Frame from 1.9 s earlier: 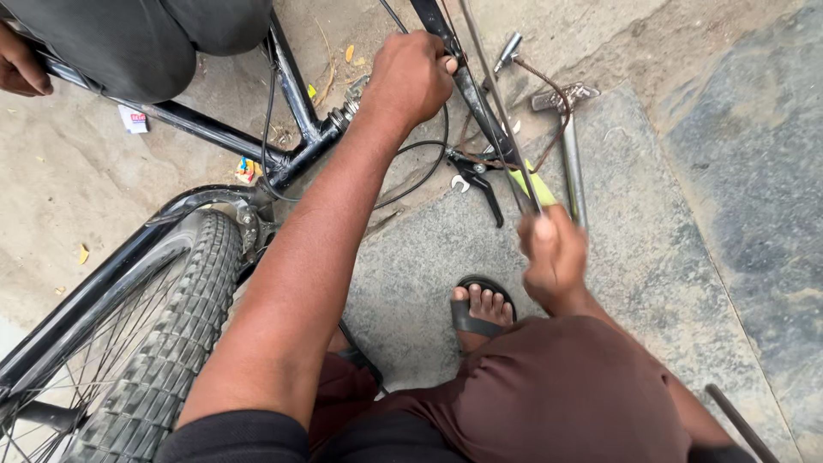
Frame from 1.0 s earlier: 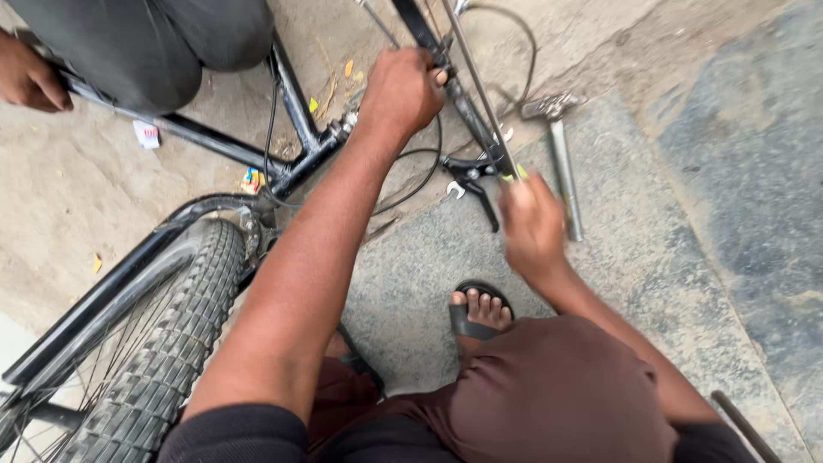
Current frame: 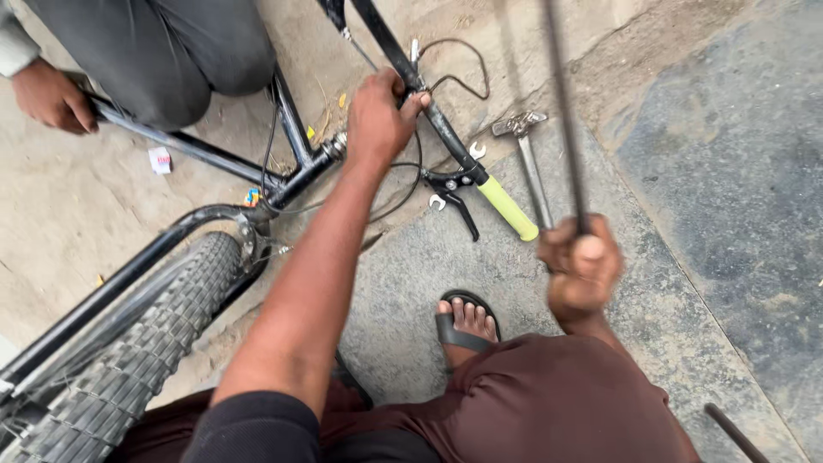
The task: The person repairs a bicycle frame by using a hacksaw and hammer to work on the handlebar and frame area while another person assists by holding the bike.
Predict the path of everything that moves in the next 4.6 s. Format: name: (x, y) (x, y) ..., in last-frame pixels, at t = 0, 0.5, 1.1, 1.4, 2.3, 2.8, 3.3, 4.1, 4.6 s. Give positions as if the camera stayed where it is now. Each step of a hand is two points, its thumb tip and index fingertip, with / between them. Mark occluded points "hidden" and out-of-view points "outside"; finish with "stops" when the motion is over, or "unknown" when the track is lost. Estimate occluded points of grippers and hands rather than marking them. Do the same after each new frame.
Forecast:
hacksaw with orange blade: (545, 109) (623, 96) (479, 72) (453, 70) (466, 120) (458, 120) (457, 145) (476, 152) (483, 150)
brown cable lock with silver barrel: (453, 67) (490, 97) (480, 187) stops
left hand: (427, 99)/(404, 91) (499, 149)/(495, 147) (425, 105)/(414, 111) (424, 85)/(420, 96) (425, 98)/(429, 103) (421, 103)/(429, 101) (419, 96)/(426, 95) (426, 97)/(431, 97) (437, 93)/(436, 97)
right hand: (593, 244)/(558, 236) (643, 246)/(607, 239) (533, 190)/(511, 198) (507, 174)/(490, 185) (532, 241)/(514, 250) (514, 234)/(504, 243) (522, 279)/(513, 283) (548, 284)/(527, 275) (532, 279)/(522, 281)

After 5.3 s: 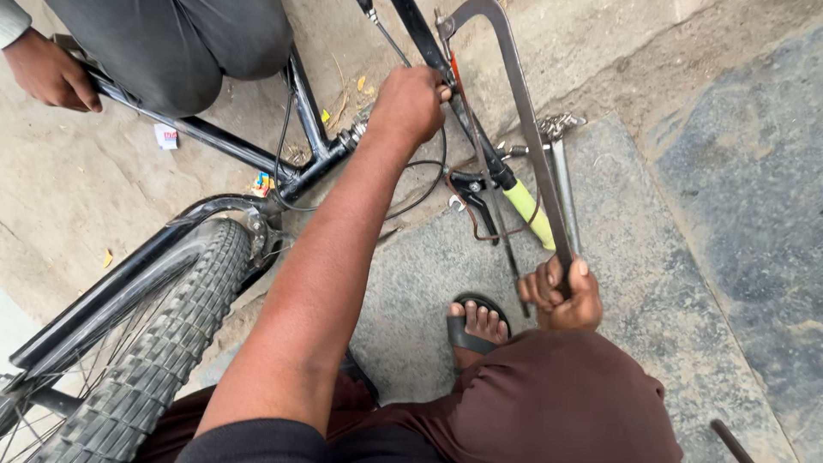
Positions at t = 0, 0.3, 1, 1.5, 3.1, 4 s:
hacksaw with orange blade: (511, 144) (501, 133) (478, 105) (479, 95) stops
left hand: (437, 100)/(439, 100) (436, 113)/(440, 99) (435, 103)/(432, 99) (443, 110)/(438, 108) (448, 109)/(451, 102) (449, 115)/(449, 112)
right hand: (586, 267)/(550, 285) (529, 253)/(527, 265) (531, 244)/(526, 251) (519, 213)/(516, 233) (524, 179)/(519, 203) (518, 183)/(518, 203)

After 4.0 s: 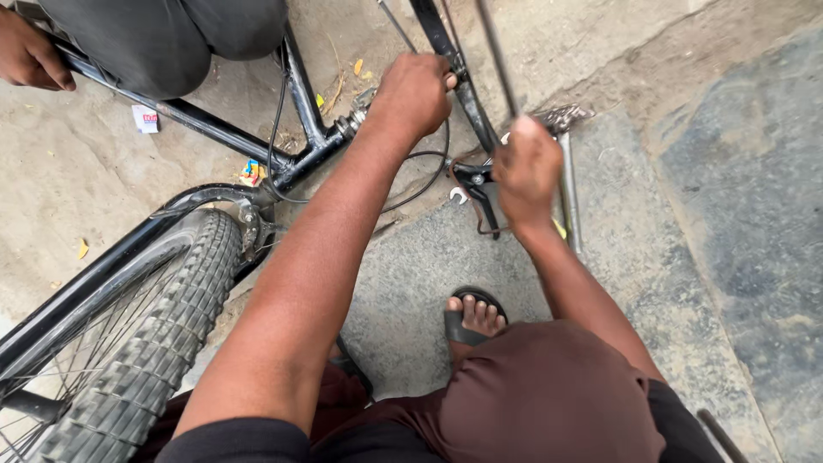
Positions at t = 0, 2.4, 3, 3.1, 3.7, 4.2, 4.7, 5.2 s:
hacksaw with orange blade: (484, 62) (469, 47) (481, 70) (491, 123) (473, 75) (473, 53) (465, 27) (524, 79)
left hand: (447, 87)/(446, 83) (427, 85)/(436, 84) (436, 81)/(442, 80) (434, 81)/(441, 82) (431, 85)/(439, 87) (431, 90)/(436, 85) (432, 93)/(438, 89) (432, 86)/(428, 85)
right hand: (520, 163)/(519, 184) (507, 144)/(499, 163) (522, 188)/(512, 204) (547, 235)/(529, 242) (510, 192)/(506, 209) (510, 161)/(503, 184) (498, 129)/(494, 152) (541, 177)/(525, 197)

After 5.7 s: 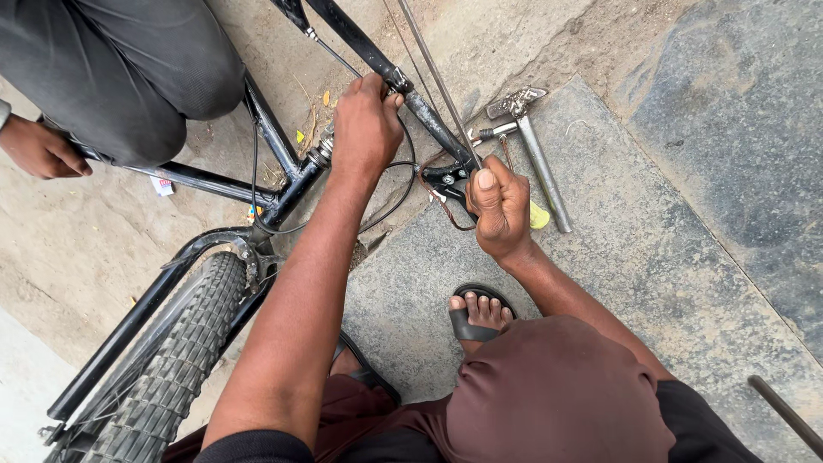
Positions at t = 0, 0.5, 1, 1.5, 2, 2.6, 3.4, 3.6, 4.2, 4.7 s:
hacksaw with orange blade: (433, 80) (420, 92) (419, 81) (421, 71) (431, 72) (439, 103) (446, 108) (430, 130) (523, 105) (640, 83)
left hand: (395, 96)/(383, 96) (401, 92)/(390, 103) (404, 92)/(392, 102) (403, 94)/(403, 90) (405, 87)/(404, 87) (408, 88)/(407, 90) (405, 90)/(406, 84) (403, 91)/(405, 85) (401, 89)/(402, 89) (408, 86)/(403, 82)
right hand: (483, 174)/(486, 199) (475, 171)/(477, 198) (481, 169)/(487, 198) (482, 155)/(486, 187) (496, 147)/(496, 181) (499, 187)/(496, 212) (511, 214)/(511, 234) (502, 226)/(500, 241) (555, 214)/(551, 219) (600, 190)/(623, 182)

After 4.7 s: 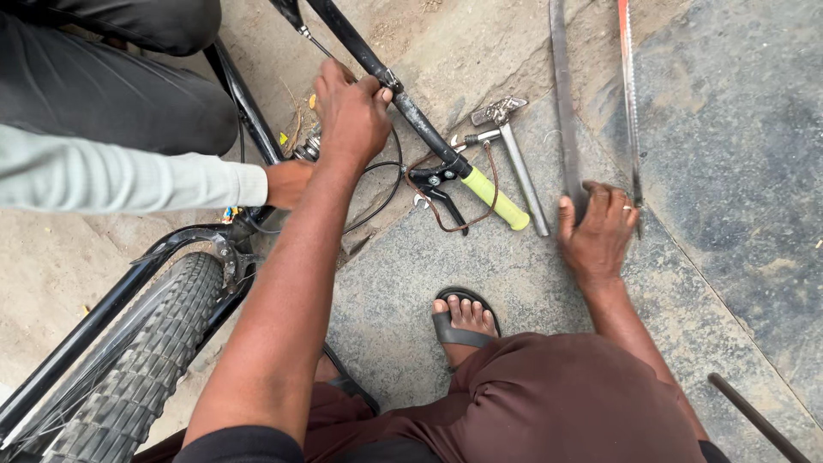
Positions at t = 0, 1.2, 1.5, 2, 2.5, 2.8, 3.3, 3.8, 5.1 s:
hacksaw with orange blade: (598, 103) (585, 84) stops
steel hammer: (517, 159) (448, 96) (431, 115) (445, 107) (445, 112) (478, 103) (569, 126) (606, 122) (438, 77)
left hand: (386, 95)/(381, 92) (393, 94)/(389, 99) (390, 94)/(390, 98) (395, 93)/(393, 97) (400, 95)/(397, 96) (401, 93)/(398, 93) (406, 97)/(400, 99) (406, 97)/(399, 99) (393, 92)/(395, 99)
right hand: (565, 200)/(585, 194) (469, 140)/(473, 106) (460, 128)/(466, 120) (465, 124)/(469, 128) (459, 133)/(465, 119) (472, 144)/(477, 117) (476, 143)/(478, 121) (509, 137)/(505, 110) (468, 114)/(474, 112)

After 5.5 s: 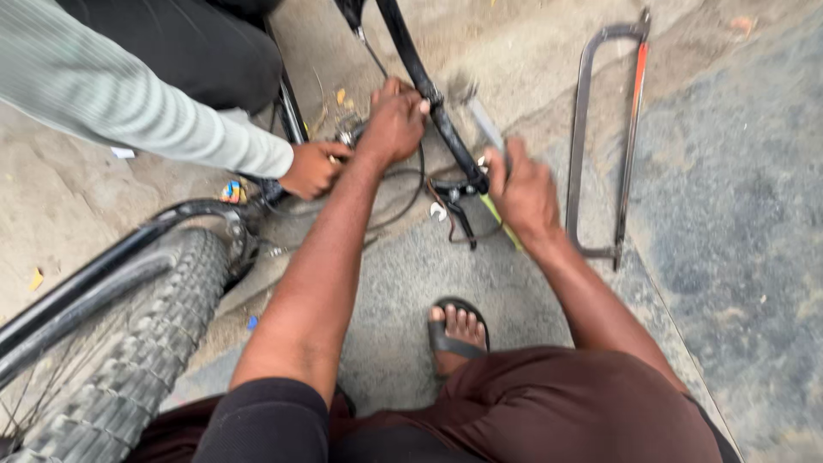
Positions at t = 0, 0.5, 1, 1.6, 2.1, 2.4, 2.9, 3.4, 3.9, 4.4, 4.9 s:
steel hammer: (484, 122) (484, 117) (494, 101) (617, 225) (566, 199) (492, 138) (502, 154) (469, 140) (476, 136) (477, 134) (498, 129)
right hand: (491, 155)/(499, 165) (493, 157)/(503, 162) (501, 149)/(514, 154) (513, 164)/(520, 148) (509, 170)/(516, 176) (496, 171)/(511, 180) (500, 181)/(502, 199) (478, 161)/(486, 173) (480, 156)/(495, 161) (481, 153)/(496, 153) (496, 151)/(510, 156)

